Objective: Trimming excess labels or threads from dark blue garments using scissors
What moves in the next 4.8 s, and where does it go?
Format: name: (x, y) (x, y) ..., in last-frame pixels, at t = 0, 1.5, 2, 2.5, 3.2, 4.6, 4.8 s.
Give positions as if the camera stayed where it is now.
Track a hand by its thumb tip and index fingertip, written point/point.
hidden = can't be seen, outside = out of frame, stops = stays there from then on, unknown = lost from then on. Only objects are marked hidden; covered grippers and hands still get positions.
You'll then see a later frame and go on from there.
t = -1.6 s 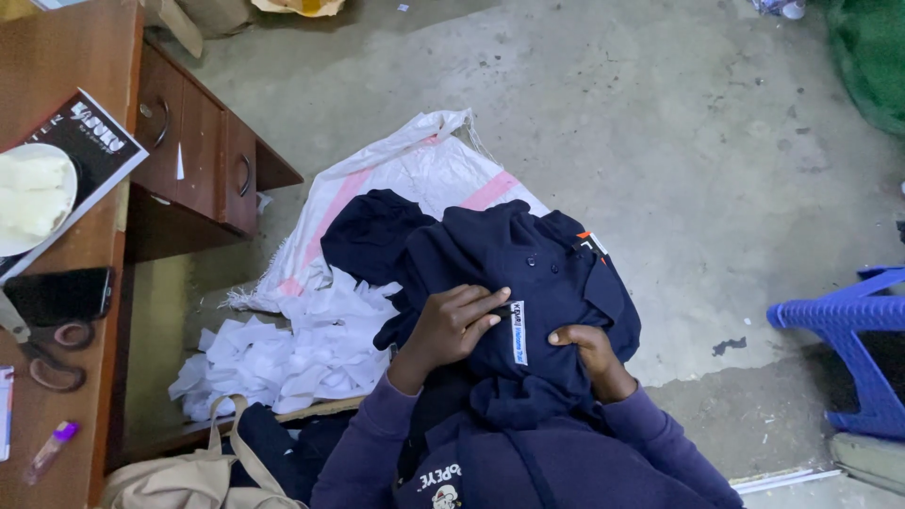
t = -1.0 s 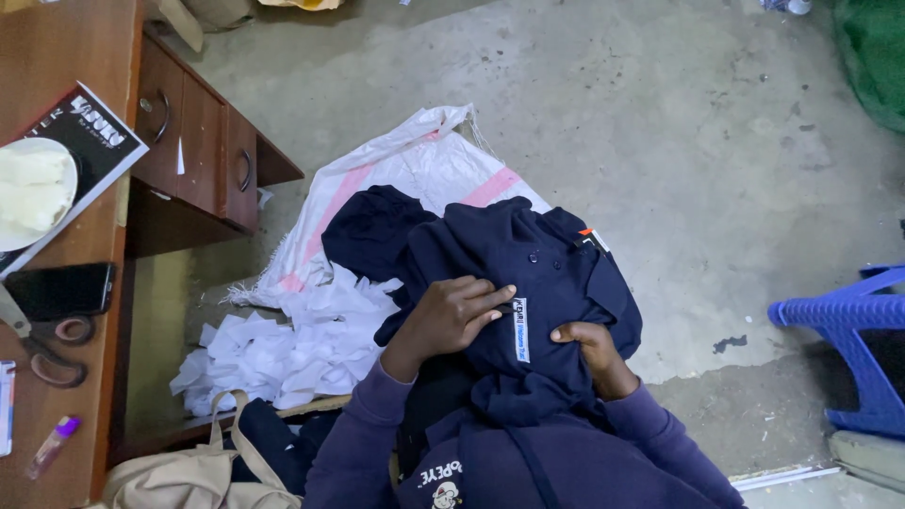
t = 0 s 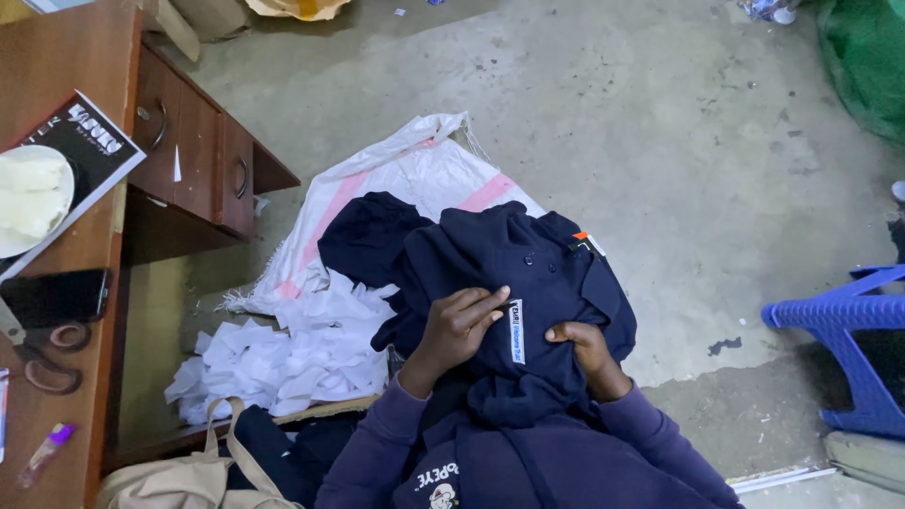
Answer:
small red thread snips: (496, 307) (467, 309) (501, 332) stops
left hand: (502, 310)/(511, 290) (469, 310)/(479, 285) (512, 343)/(513, 309) (513, 342)/(513, 313) (510, 337)/(508, 306) (510, 337)/(514, 311) (512, 339)/(516, 314)
right hand: (560, 344)/(554, 319) (520, 340)/(525, 308) (532, 339)/(539, 301) (527, 340)/(538, 305) stops

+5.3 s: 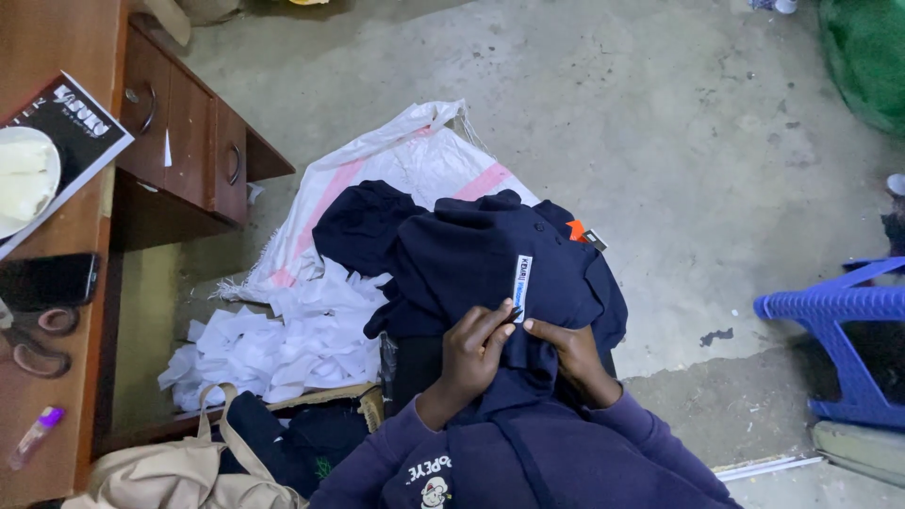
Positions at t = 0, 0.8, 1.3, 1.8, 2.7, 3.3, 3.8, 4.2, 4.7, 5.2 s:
navy polo shirt with orange tag: (509, 288) (513, 287) (516, 285) (526, 297) (443, 222) (582, 263) stops
navy polo shirt with orange tag: (361, 226) (361, 226) (361, 226) (361, 226) (365, 226) (367, 224) (370, 170) (432, 202) (478, 275) (476, 291)
small red thread snips: (508, 318) (510, 315) (489, 288) (472, 267) hidden hidden (335, 174) (517, 317) (413, 265) (393, 277)
left hand: (513, 326)/(516, 303) (511, 322)/(516, 302) (523, 367)/(532, 344) (465, 271)/(468, 275) (405, 247)/(407, 247) (387, 248)/(383, 247) (351, 174)/(355, 170) (517, 333)/(533, 344) (447, 280)/(427, 265) (425, 261)/(415, 275)
right hand: (524, 329)/(539, 299) (524, 328)/(539, 297) (541, 353)/(547, 325) (621, 359)/(611, 334) (461, 277)/(466, 262) (496, 314)/(506, 300) (453, 242)/(452, 240) (554, 177)/(512, 178) (594, 221)/(562, 218) (616, 225)/(585, 212)

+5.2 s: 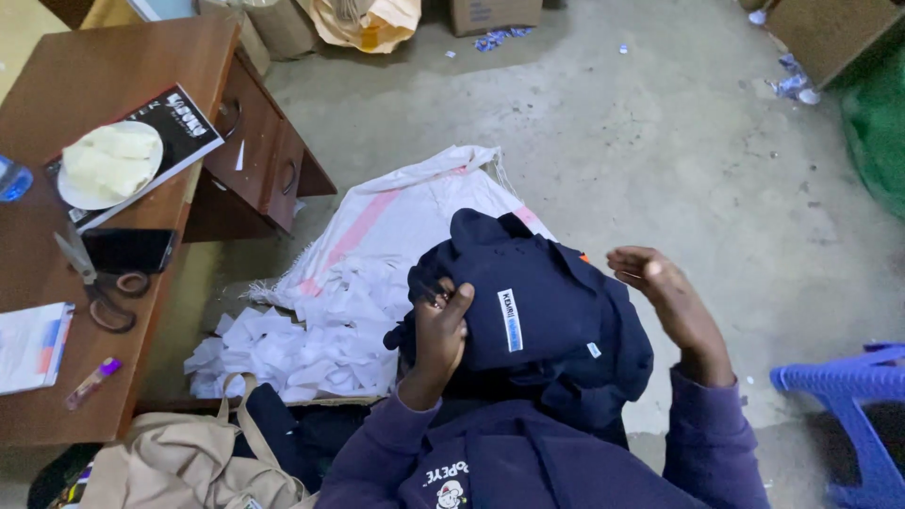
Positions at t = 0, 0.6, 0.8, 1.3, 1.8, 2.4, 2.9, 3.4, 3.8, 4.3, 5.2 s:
small red thread snips: (437, 296) (473, 320) (484, 312) (476, 315) (520, 342) (499, 317) (523, 365) (533, 337) stops
left hand: (469, 282)/(457, 295) (507, 316)/(487, 338) (502, 315)/(494, 321) (494, 311)/(466, 282) (529, 350)/(523, 327) (503, 331)/(502, 307) (537, 369)/(535, 337) (536, 345)/(541, 320) (535, 345)/(542, 323) (531, 340)/(540, 327) (530, 336)/(539, 324)
right hand: (649, 262)/(617, 250) (551, 359)/(559, 352) (537, 347)/(535, 310) (537, 326)/(536, 324) (538, 323)/(538, 324) (549, 326)/(551, 326) (558, 344)/(573, 340) (557, 337)/(571, 347) (556, 339)/(572, 348) (552, 342)/(567, 353) (550, 340)/(565, 352)

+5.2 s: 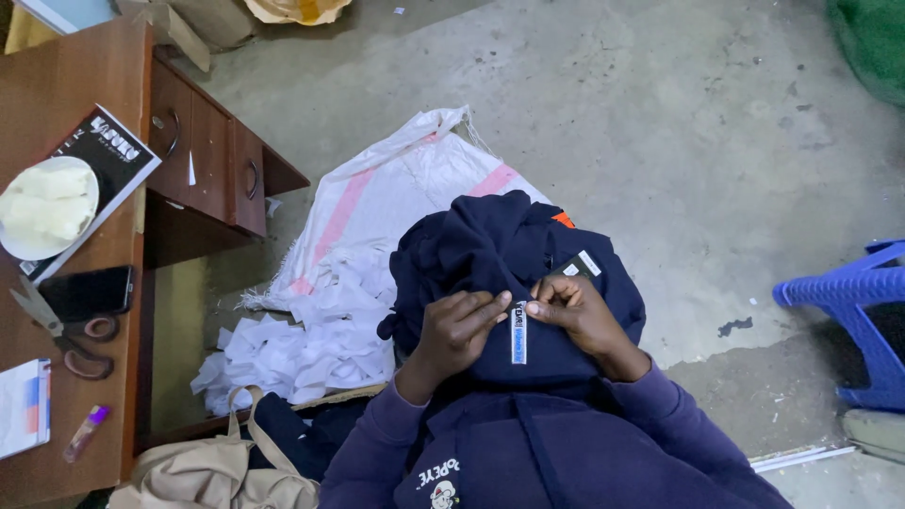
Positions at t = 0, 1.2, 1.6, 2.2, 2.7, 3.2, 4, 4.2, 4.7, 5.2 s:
small red thread snips: (503, 310) (501, 307) (502, 307) (503, 308) (508, 307) (513, 301) (502, 313) (509, 330) (514, 332) (510, 313)
left hand: (503, 310)/(510, 297) (505, 310)/(509, 294) (506, 311)/(513, 294) (508, 314)/(516, 298) (512, 311)/(518, 297) (513, 307)/(516, 290) (511, 324)/(510, 301) (519, 343)/(518, 322) (520, 348)/(523, 325) (515, 327)/(515, 302)
right hand: (528, 309)/(545, 319) (531, 297)/(544, 310) (529, 298)/(543, 311) (531, 300)/(542, 311) (530, 299)/(542, 313) (535, 291)/(547, 304) (535, 307)/(529, 299) (535, 302)/(532, 296) (532, 296)/(536, 299) (536, 309)/(538, 314)

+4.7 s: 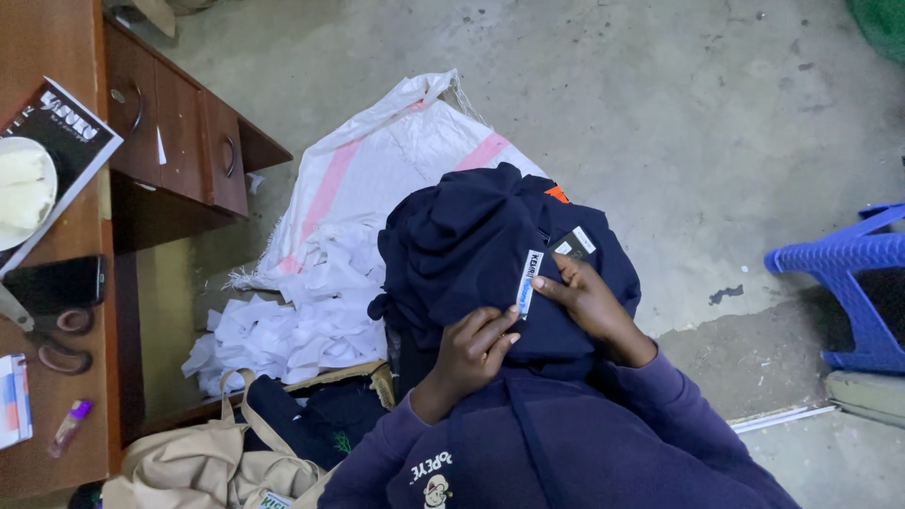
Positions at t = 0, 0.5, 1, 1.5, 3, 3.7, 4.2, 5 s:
navy polo shirt with orange tag: (488, 262) (490, 264) (484, 273) (492, 267) (478, 296) (489, 277) (468, 271) (476, 286)
small red thread snips: (509, 325) (506, 306) (261, 322) (61, 443) stops
left hand: (516, 332)/(519, 310) (511, 311)/(510, 287) (292, 307)/(262, 290) (95, 429)/(80, 412) (463, 303)/(455, 275) (433, 250)/(431, 243) (515, 324)/(537, 289) (448, 286)/(447, 266)
right hand: (529, 280)/(532, 283) (533, 291)/(535, 296) (527, 284)/(527, 279) (535, 278)/(543, 287) (507, 306)/(502, 232) (510, 311)/(497, 298) (520, 246)/(530, 260) (515, 256)/(538, 211)

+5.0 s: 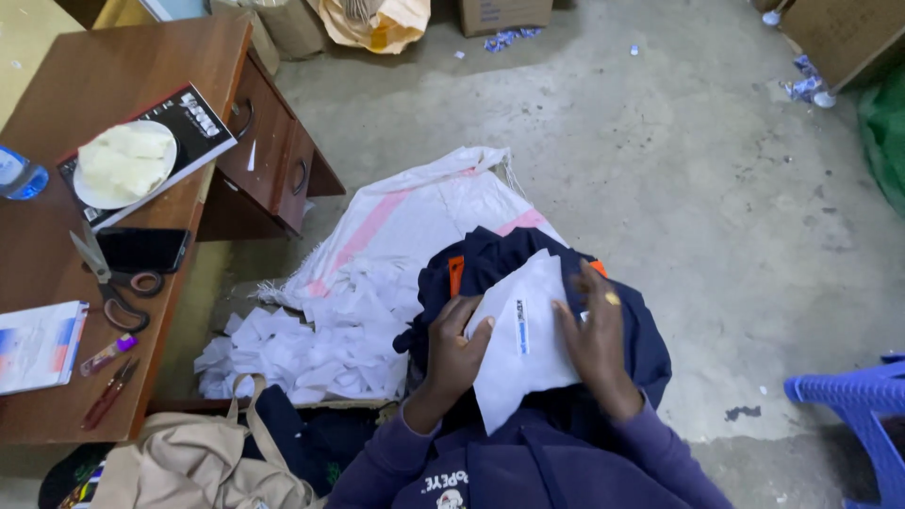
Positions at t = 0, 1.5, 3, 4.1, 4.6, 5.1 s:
large scissors with dark handles: (107, 283) (103, 288) (488, 362) (472, 389) (472, 395) (477, 385)
left hand: (492, 317)/(494, 300) (150, 290)/(146, 302) (470, 417)/(486, 396) (458, 447)/(445, 447) (470, 443)/(465, 438) (483, 433)/(482, 434)
right hand: (555, 303)/(583, 266) (540, 346)/(549, 326) (580, 318)/(579, 293) (548, 346)/(545, 323) (533, 367)/(534, 342) (526, 375)/(528, 359)

